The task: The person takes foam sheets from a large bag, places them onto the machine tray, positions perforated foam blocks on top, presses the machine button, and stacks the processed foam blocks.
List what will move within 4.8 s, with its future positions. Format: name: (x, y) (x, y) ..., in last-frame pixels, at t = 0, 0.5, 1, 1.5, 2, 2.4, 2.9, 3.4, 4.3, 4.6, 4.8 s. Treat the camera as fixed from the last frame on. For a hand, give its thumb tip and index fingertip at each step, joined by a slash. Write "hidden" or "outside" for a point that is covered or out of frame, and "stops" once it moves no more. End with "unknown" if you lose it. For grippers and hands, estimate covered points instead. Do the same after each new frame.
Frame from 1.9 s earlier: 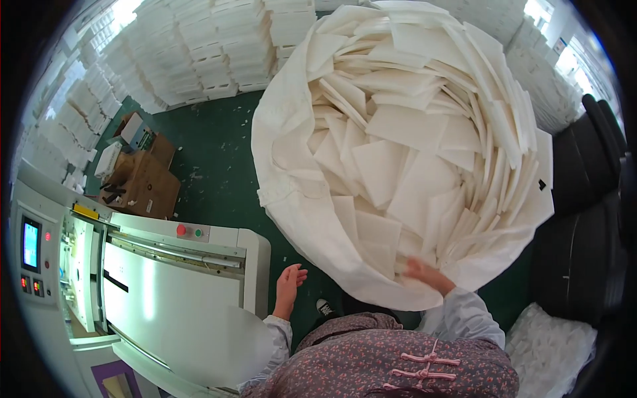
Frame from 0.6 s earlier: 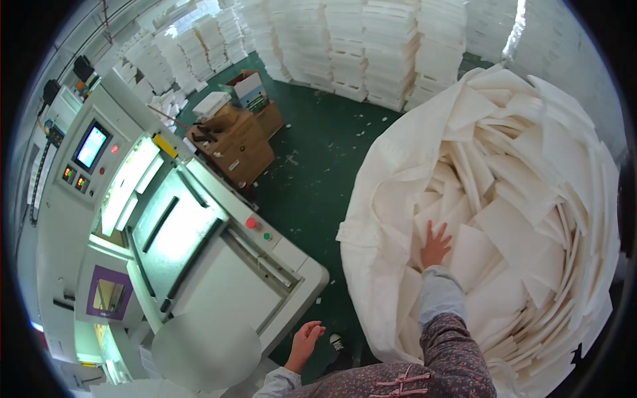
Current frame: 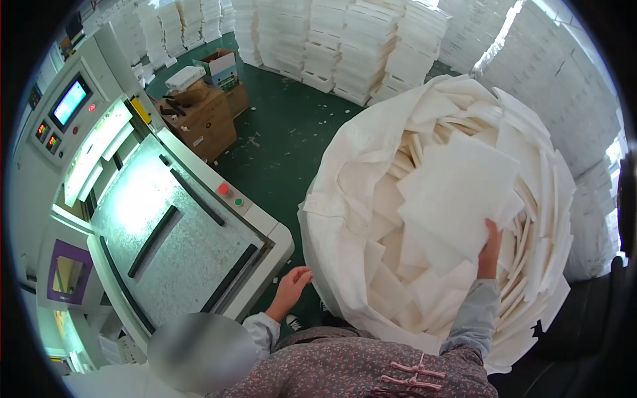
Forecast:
stack of white foam sheets: (460, 197) (367, 205) (230, 285) (136, 270) (165, 264) (161, 267) (169, 277) (140, 288) (122, 303) (130, 322) (130, 325)
white foam sheet: hidden hidden hidden hidden hidden hidden hidden (131, 267) (120, 245) (96, 234) (115, 252)
left hand: (307, 275)/(309, 270) (294, 250)/(295, 240) (189, 323)/(180, 310) (116, 331)/(104, 309) (152, 310)/(132, 297) (140, 303)/(128, 295) (143, 309)/(140, 300) (131, 302)/(132, 301) (114, 314)/(107, 322) (120, 339)/(114, 348) (121, 341)/(115, 350)
right hand: (486, 224)/(487, 215) (408, 247)/(399, 232) (237, 265)/(227, 249) (136, 275)/(130, 248) (168, 275)/(159, 253) (148, 263)/(147, 250) (146, 253)/(151, 250) (146, 237)/(153, 230) (128, 217)/(132, 209) (115, 212)/(112, 206) (133, 231)/(128, 231)

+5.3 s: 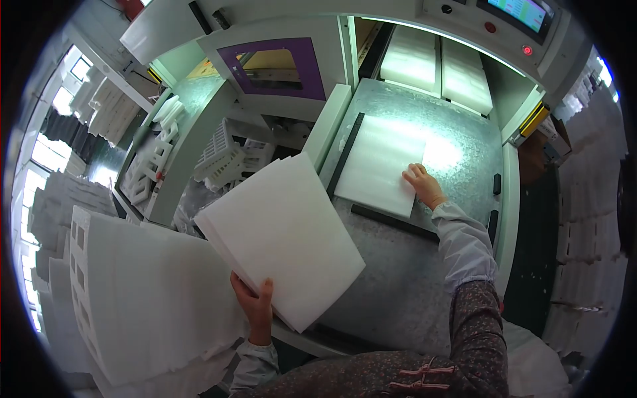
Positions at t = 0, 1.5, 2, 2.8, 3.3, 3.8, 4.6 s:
stack of white foam sheets: (282, 239) (344, 284) (376, 267) (349, 254) (362, 272) (371, 268) hidden
left hand: (269, 284)/(242, 266) (304, 310)/(291, 283) (347, 312)/(328, 288) (315, 286)/(306, 270) (318, 297)/(314, 279) (377, 324)/(355, 298) (282, 304)/(280, 287)
right hand: (416, 181)/(407, 173) (394, 292)/(407, 263) (434, 269)/(448, 245) (463, 213)/(468, 202) (444, 244)/(437, 230) (391, 319)/(404, 292) (442, 305)/(444, 295)

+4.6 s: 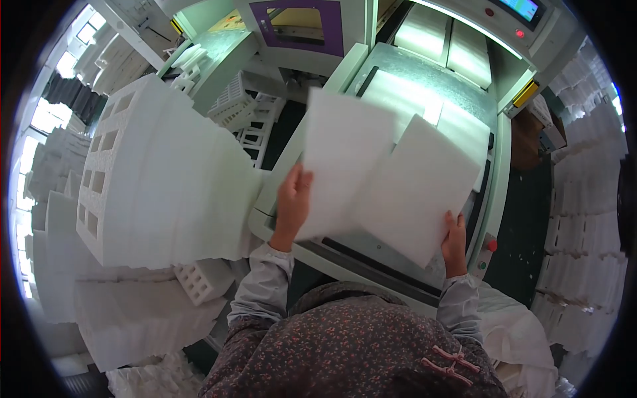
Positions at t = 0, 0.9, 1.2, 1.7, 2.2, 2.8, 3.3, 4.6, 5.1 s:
white foam sheet: (418, 191) (373, 228) (365, 214) (353, 192) stops
white foam sheet: (340, 161) (320, 152) (378, 196) (426, 222) (429, 231) (428, 227) (427, 236) stops
perforated white foam block: (105, 167) (105, 167) (105, 167) (105, 167) (105, 167) (105, 167) (99, 163) (394, 99) (396, 101)
left hand: (310, 177)/(308, 166) (268, 176)/(272, 163) (332, 191)/(338, 185) (401, 225)/(395, 206) (405, 239)/(405, 216) (121, 214)/(93, 210) (136, 206)/(100, 184) (360, 108)/(358, 102) (359, 111)/(359, 96)
right hand: (445, 216)/(446, 210) (390, 203)/(395, 205) (436, 201)/(419, 203) (459, 236)/(456, 235) (434, 260)/(445, 247) (422, 266)/(434, 248) (412, 230)/(416, 211) (418, 125)/(417, 125) (417, 128)/(416, 128)

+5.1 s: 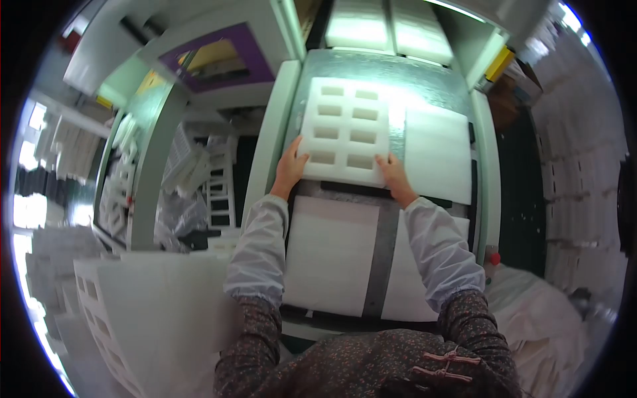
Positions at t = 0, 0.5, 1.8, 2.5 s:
perforated white foam block: (99, 323) (99, 323) (109, 371) (500, 184)
left hand: (306, 157)/(301, 138) (303, 155)/(300, 138) (158, 386)/(132, 384) (471, 291)/(494, 270)
right hand: (380, 157)/(380, 154) (374, 157)/(387, 148) (391, 289)/(395, 259) (493, 270)/(484, 245)

